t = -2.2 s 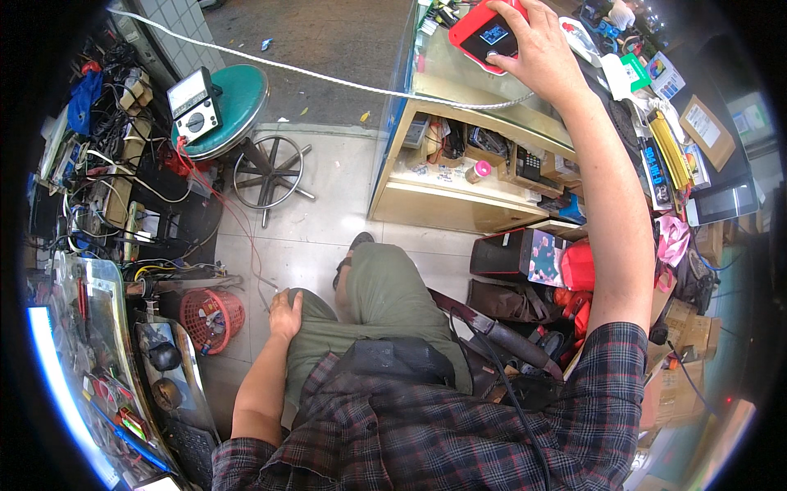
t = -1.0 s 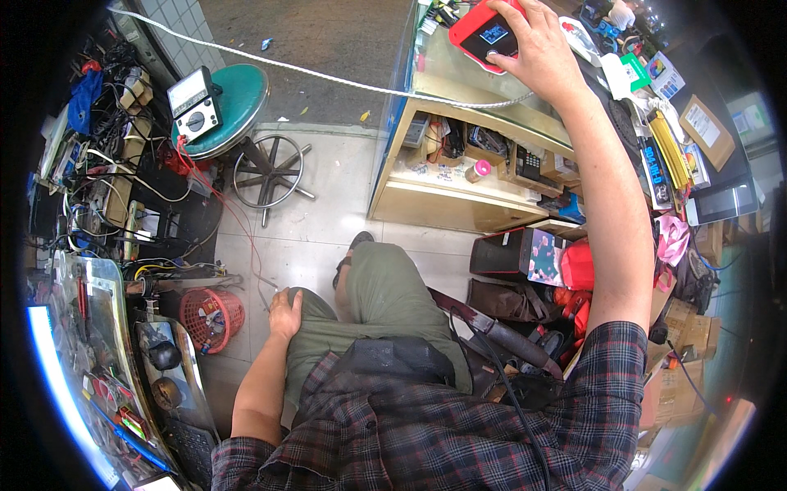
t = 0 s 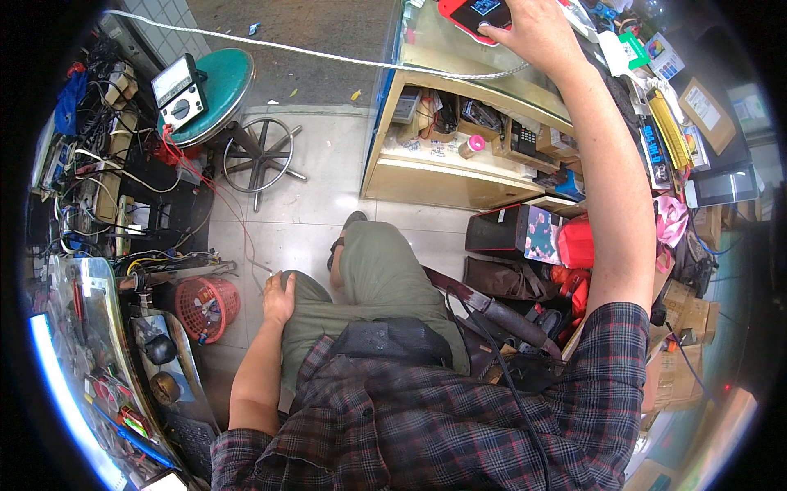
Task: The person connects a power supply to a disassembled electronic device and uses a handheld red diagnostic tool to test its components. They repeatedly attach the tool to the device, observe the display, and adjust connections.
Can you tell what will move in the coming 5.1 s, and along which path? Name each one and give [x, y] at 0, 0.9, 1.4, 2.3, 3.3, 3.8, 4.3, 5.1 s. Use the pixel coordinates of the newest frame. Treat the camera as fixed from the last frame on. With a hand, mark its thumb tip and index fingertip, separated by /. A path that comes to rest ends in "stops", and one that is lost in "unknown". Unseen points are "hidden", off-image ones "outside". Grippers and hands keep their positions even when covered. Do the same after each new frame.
right hand: [493, 28]/outside [537, 55]/[536, 76] [526, 55]/[528, 77] [519, 59]/[521, 76] [515, 61]/[519, 77] [520, 39]/[532, 34] [515, 20]/[523, 5] [510, 18]/[517, 5]

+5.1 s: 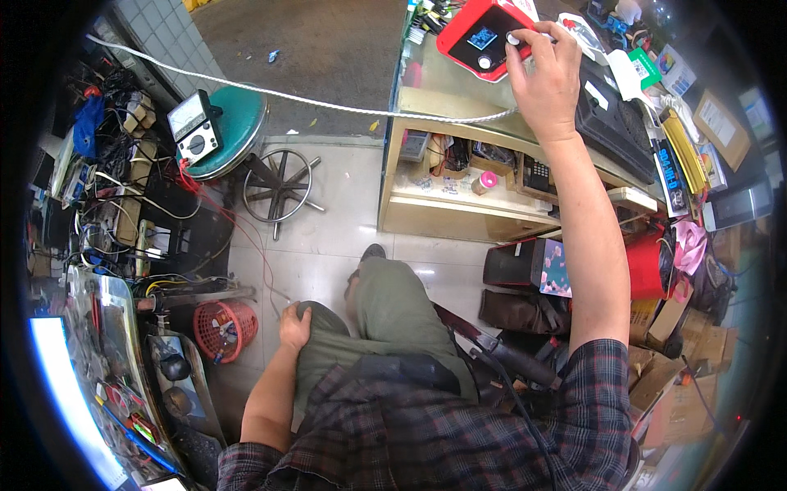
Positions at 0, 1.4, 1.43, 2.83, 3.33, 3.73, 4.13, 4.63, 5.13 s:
left hand: [308, 309]/[296, 302] [307, 308]/[296, 300] [307, 308]/[296, 300] [306, 431]/[300, 421] [306, 414]/[300, 409] [315, 416]/[313, 414] [335, 446]/[335, 447] [287, 396]/[287, 394] [266, 339]/[264, 340]
right hand: [511, 49]/[516, 35] [526, 106]/[534, 115] [526, 106]/[532, 115] [443, 325]/[447, 311] [459, 328]/[468, 319] [466, 326]/[475, 321] [476, 329]/[481, 327] [476, 345]/[483, 340] [539, 166]/[540, 157]

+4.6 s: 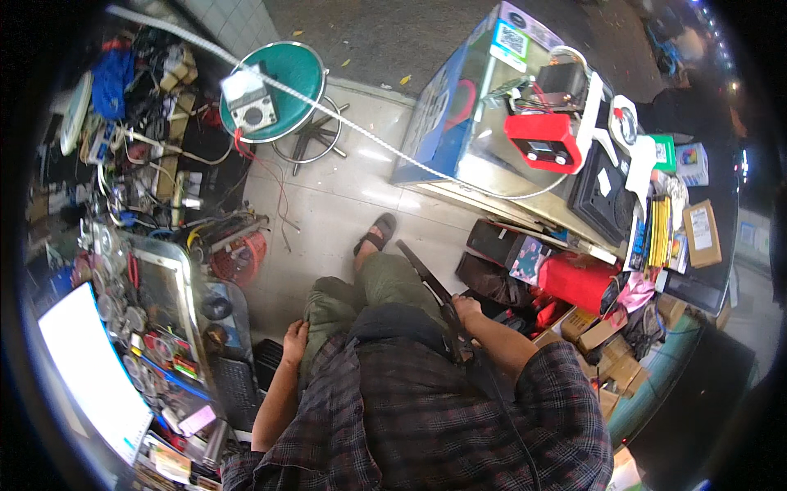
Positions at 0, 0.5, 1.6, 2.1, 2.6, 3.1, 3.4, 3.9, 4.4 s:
left hand: [303, 324]/[300, 321] [299, 283]/[293, 280] [333, 256]/[334, 249] [309, 248]/[318, 238] [325, 262]/[320, 260] [322, 261]/[314, 265] [321, 269]/[318, 259] [317, 264]/[316, 258] [314, 263]/[313, 259]
right hand: [452, 306]/[458, 302] [536, 223]/[540, 217] [538, 214]/[546, 197] [531, 214]/[547, 203] [533, 219]/[542, 214] [537, 228]/[544, 225] [537, 228]/[543, 226] [532, 226]/[542, 221] [528, 219]/[543, 206]

